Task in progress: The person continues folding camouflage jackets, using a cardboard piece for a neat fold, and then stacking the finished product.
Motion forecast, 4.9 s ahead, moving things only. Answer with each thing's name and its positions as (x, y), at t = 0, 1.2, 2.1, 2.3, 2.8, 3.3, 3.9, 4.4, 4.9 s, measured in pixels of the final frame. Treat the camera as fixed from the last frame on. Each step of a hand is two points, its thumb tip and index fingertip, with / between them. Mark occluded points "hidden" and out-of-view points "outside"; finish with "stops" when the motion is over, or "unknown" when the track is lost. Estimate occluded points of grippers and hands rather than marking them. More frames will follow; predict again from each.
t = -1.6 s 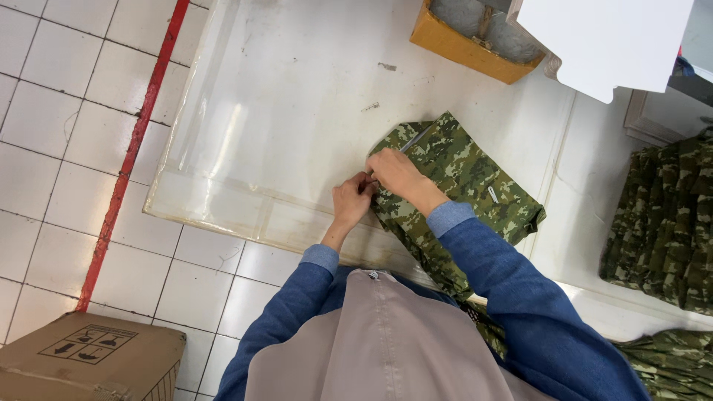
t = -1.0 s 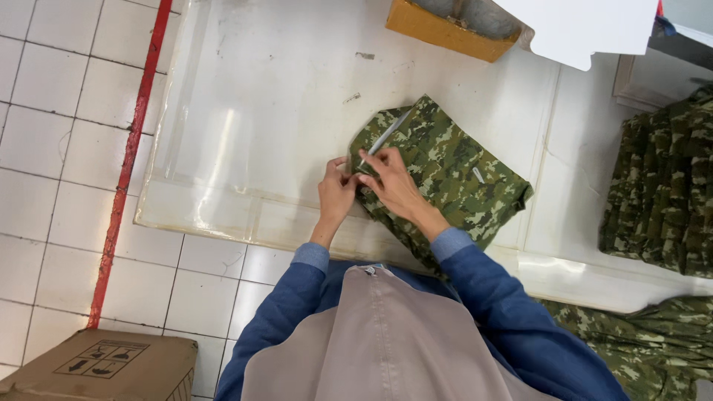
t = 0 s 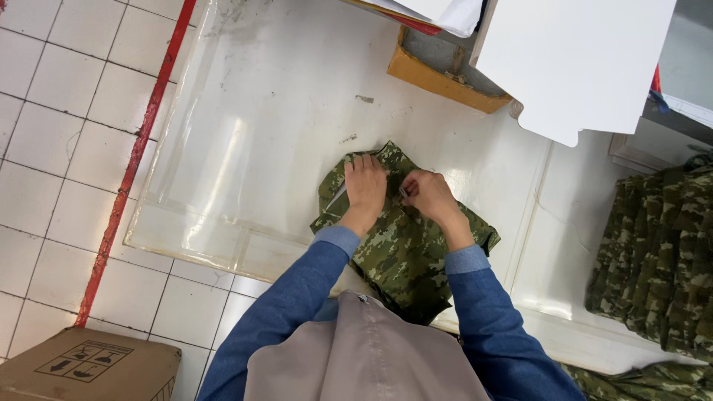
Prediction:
camouflage jacket: (401, 228) (395, 226) (400, 229) (412, 235) (393, 223) (383, 239) (409, 297) (570, 346) outside
small clear garment clip: (404, 192) (366, 147) (398, 172) (398, 172) (398, 172) (398, 172) hidden hidden hidden
left hand: (385, 178)/(370, 167) (370, 167)/(366, 155) (364, 168)/(368, 171) (374, 161)/(375, 160) (336, 276)/(337, 267) (345, 262)/(327, 262) (336, 211)/(366, 212) (476, 252)/(476, 229) outside
right hand: (405, 207)/(404, 194) (376, 155)/(376, 147) (469, 213)/(477, 199) (452, 310)/(467, 297) (473, 265)/(483, 257) (448, 269)/(463, 276) (425, 363)/(434, 355) outside/(551, 384) outside

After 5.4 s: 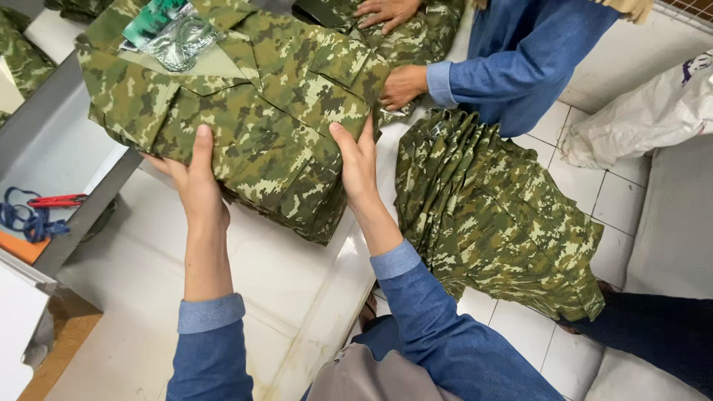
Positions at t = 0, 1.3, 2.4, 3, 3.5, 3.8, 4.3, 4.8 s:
camouflage jacket: (239, 106) (175, 276) stops
camouflage jacket: (507, 228) (423, 316) outside outside outside outside outside outside
thin yellow string: hidden hidden outside outside outside outside outside (249, 306)
left hand: (217, 135)/(155, 156) outside outside outside outside outside outside outside
right hand: (326, 129)/(361, 107) outside outside outside outside outside outside (280, 304)/(286, 312)

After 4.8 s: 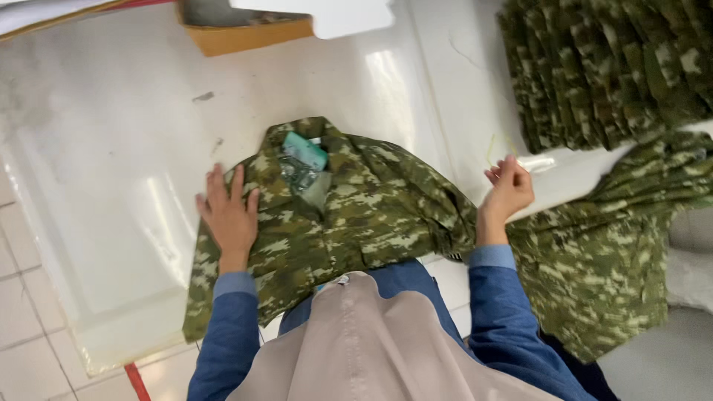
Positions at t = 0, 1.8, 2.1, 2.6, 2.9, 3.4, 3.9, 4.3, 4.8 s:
camouflage jacket: (329, 228) (323, 284) (315, 171) (271, 196) (287, 193) (299, 212) (282, 199) (283, 176) (290, 172)
left hand: (251, 191)/(241, 176) outside (163, 304)/(154, 310) (118, 312)/(81, 326) (186, 304)/(182, 293) (181, 361)/(172, 324) (159, 233)/(120, 223) (95, 226)/(114, 248) (256, 273)/(257, 260)
right hand: (507, 171)/(504, 181) outside (398, 286)/(411, 274) (458, 209)/(494, 214) (477, 214)/(479, 220) (487, 225)/(505, 226) (361, 119)/(372, 89) (369, 107)/(384, 82) (317, 197)/(315, 185)

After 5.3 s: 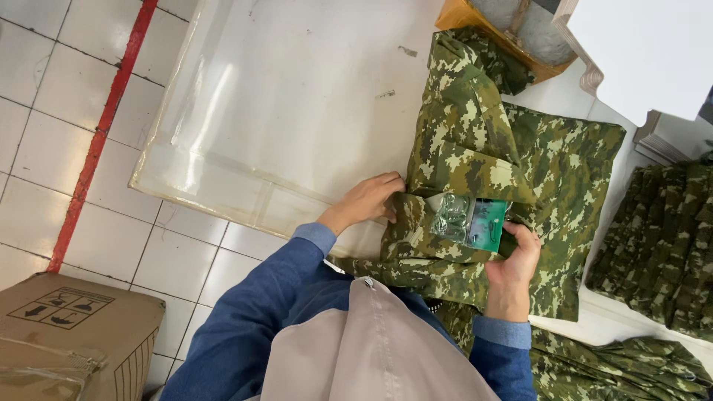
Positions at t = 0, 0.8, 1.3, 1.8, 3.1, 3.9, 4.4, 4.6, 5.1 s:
camouflage jacket: (501, 178) (518, 187) (529, 194) (542, 196) (540, 208) (611, 311) (530, 240) (421, 202) (413, 186)
left hand: (400, 228)/(401, 198) (432, 250)/(419, 246) (434, 235)/(424, 251) (442, 242)/(435, 250) (414, 240)/(426, 233) (526, 216)/(535, 108) (436, 212)/(428, 187) (371, 191)/(366, 154) (401, 215)/(412, 196)
right hand: (511, 230)/(516, 226) (572, 273)/(574, 273) (608, 304)/(621, 286) (603, 322)/(608, 323) (560, 322)/(587, 296) unknown

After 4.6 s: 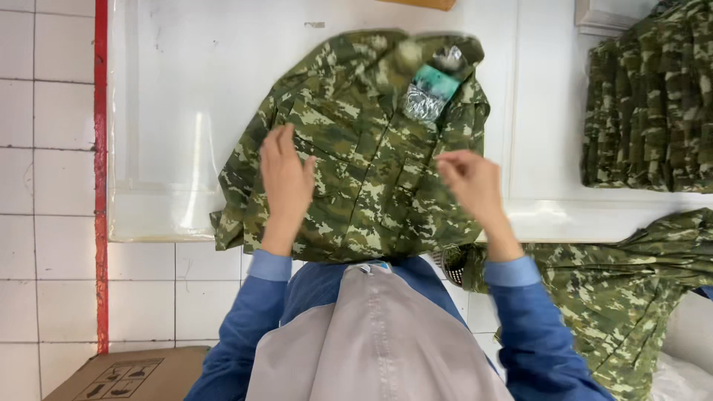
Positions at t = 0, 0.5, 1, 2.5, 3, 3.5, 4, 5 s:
camouflage jacket: (362, 156) (360, 147) (365, 154) (525, 140) (398, 133) (359, 124) (386, 144) (382, 138)
left hand: (311, 162)/(291, 129) (359, 178)/(363, 156) (361, 180)/(365, 157) outside (272, 195)/(278, 206) (211, 173)/(216, 175) (220, 178)/(221, 177) (267, 75)/(243, 51)
right hand: (442, 169)/(436, 164) (380, 191)/(382, 202) (385, 197)/(387, 195) (579, 342)/(585, 292) (501, 221)/(503, 229) (531, 218)/(531, 220) (575, 248)/(581, 254) (483, 117)/(505, 98)

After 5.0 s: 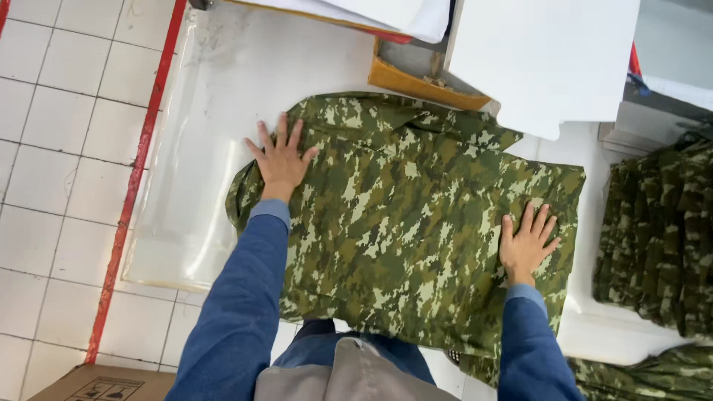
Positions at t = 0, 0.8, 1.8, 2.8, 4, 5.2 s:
camouflage jacket: (407, 223) (404, 214) (414, 255) (418, 243) (430, 245) (419, 228)
white cardboard folding sheet: (544, 58) (562, 37) (418, 255) (360, 220) (344, 212) (321, 211)
left hand: (316, 151)/(300, 126) (344, 228)/(327, 200) (333, 284)/(333, 275) (232, 205)/(233, 193) (242, 213)/(230, 194) (249, 280)/(214, 294)
right hand: (503, 221)/(526, 207) (532, 154)/(554, 125) (388, 298)/(391, 283) (407, 279)/(415, 259) (384, 261)/(391, 238) (354, 277)/(366, 250)

